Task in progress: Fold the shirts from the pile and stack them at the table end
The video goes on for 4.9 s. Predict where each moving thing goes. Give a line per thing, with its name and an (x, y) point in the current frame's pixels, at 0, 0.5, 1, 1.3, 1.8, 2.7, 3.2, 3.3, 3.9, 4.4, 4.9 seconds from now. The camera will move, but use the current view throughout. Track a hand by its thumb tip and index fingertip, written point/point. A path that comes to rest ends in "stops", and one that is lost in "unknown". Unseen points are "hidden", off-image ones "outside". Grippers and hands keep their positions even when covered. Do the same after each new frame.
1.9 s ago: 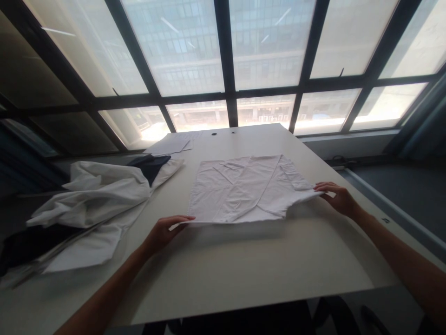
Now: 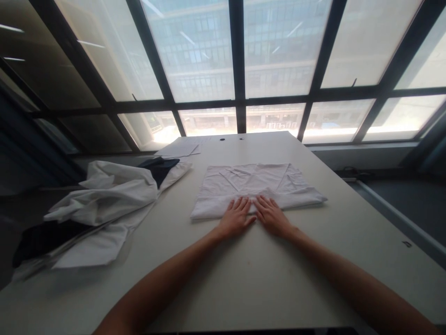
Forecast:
left hand: (256, 218)/(251, 201) (220, 212)/(214, 201) (254, 207)/(253, 197) (258, 211)/(260, 200) unknown
right hand: (258, 212)/(253, 200) (260, 210)/(259, 199) (261, 209)/(259, 199) (267, 205)/(264, 195) (299, 195)/(300, 186) (261, 210)/(260, 198) (267, 204)/(266, 193) (268, 203)/(267, 192) (271, 201)/(270, 191) (264, 208)/(260, 196) (273, 204)/(267, 192)

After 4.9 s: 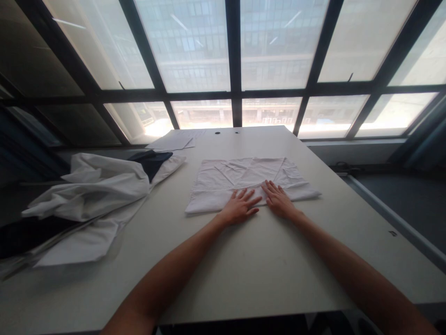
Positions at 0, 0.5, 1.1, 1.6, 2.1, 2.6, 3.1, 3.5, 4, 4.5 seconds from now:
right hand: (268, 198)/(262, 185) (280, 189)/(285, 180) (260, 200)/(259, 190) (280, 190)/(281, 182) (287, 187)/(290, 177) (283, 187)/(284, 180) (296, 181)/(307, 175) (266, 196)/(264, 185) unknown

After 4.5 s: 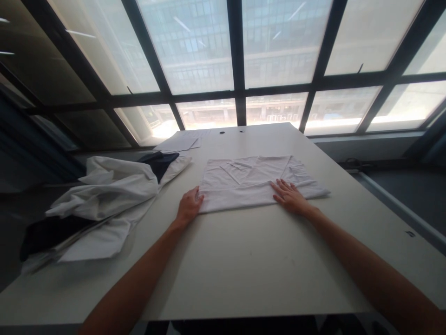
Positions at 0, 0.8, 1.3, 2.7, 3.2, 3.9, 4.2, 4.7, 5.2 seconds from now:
white shirt: (256, 182) (255, 182) (255, 182) (255, 190) (253, 190) (256, 198) (254, 198) (253, 202) (253, 202)
left hand: (202, 196)/(199, 187) (199, 194)/(198, 187) (228, 206)/(229, 194) (217, 219)/(220, 205) (217, 220)/(219, 206) (209, 222)/(213, 207) (212, 180)/(209, 174) (209, 171)/(208, 166) (212, 166)/(210, 166)
right hand: (274, 195)/(271, 184) (274, 195)/(272, 183) (264, 202)/(260, 191) (284, 217)/(279, 202) (309, 198)/(308, 188) (319, 203)/(318, 192) (307, 173)/(303, 168) (295, 168)/(290, 162) (295, 166)/(294, 165)

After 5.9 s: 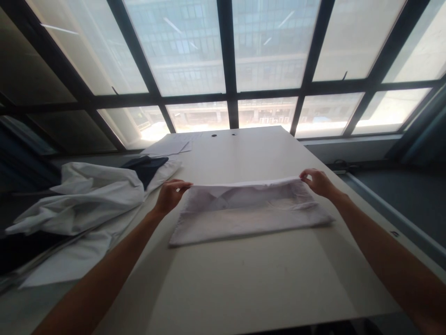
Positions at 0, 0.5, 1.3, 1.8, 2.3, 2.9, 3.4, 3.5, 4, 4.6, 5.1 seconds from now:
left hand: (191, 185)/(193, 185) (190, 205)/(195, 204) (246, 196)/(247, 187) (227, 192)/(227, 184) (210, 189)/(207, 182) (249, 195)/(247, 186) stops
right hand: (302, 178)/(301, 179) (306, 189)/(299, 188) (251, 204)/(253, 192) (252, 206)/(255, 193) (252, 206)/(255, 193) (252, 206)/(255, 194) (257, 193)/(256, 188) (255, 191)/(254, 184) (270, 183)/(274, 176) (290, 178)/(297, 174) (271, 183)/(275, 177)

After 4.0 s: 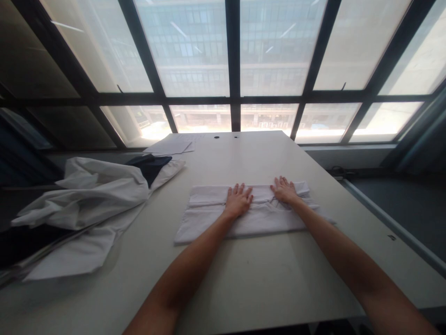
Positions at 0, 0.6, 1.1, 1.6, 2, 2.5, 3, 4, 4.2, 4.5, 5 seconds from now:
left hand: (252, 196)/(251, 188) (252, 196)/(251, 188) (252, 196)/(251, 188) (252, 196)/(251, 187) (252, 195)/(250, 187) (238, 191)/(234, 183) (208, 194)/(204, 187) (213, 194)/(208, 188) (208, 194)/(204, 188) (214, 189)/(210, 183) unknown
right hand: (272, 185)/(276, 179) (292, 181)/(298, 177) (273, 186)/(277, 180) (284, 185)/(290, 179) stops

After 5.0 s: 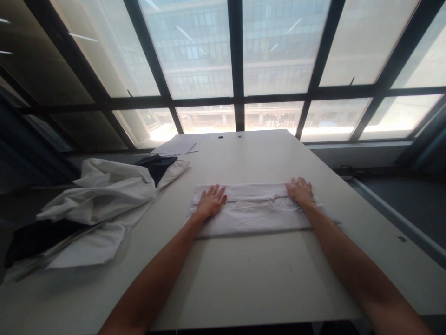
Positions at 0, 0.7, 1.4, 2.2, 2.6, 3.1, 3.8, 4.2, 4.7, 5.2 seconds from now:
white shirt: (254, 207) (254, 207) (256, 208) (255, 208) (254, 208) (252, 209) (252, 208) (253, 208) (242, 208) (240, 208)
right hand: (289, 184)/(293, 179) (272, 189)/(275, 181) (278, 187)/(282, 181) (278, 187)/(281, 181) (278, 187)/(281, 180) (285, 181)/(285, 177) unknown

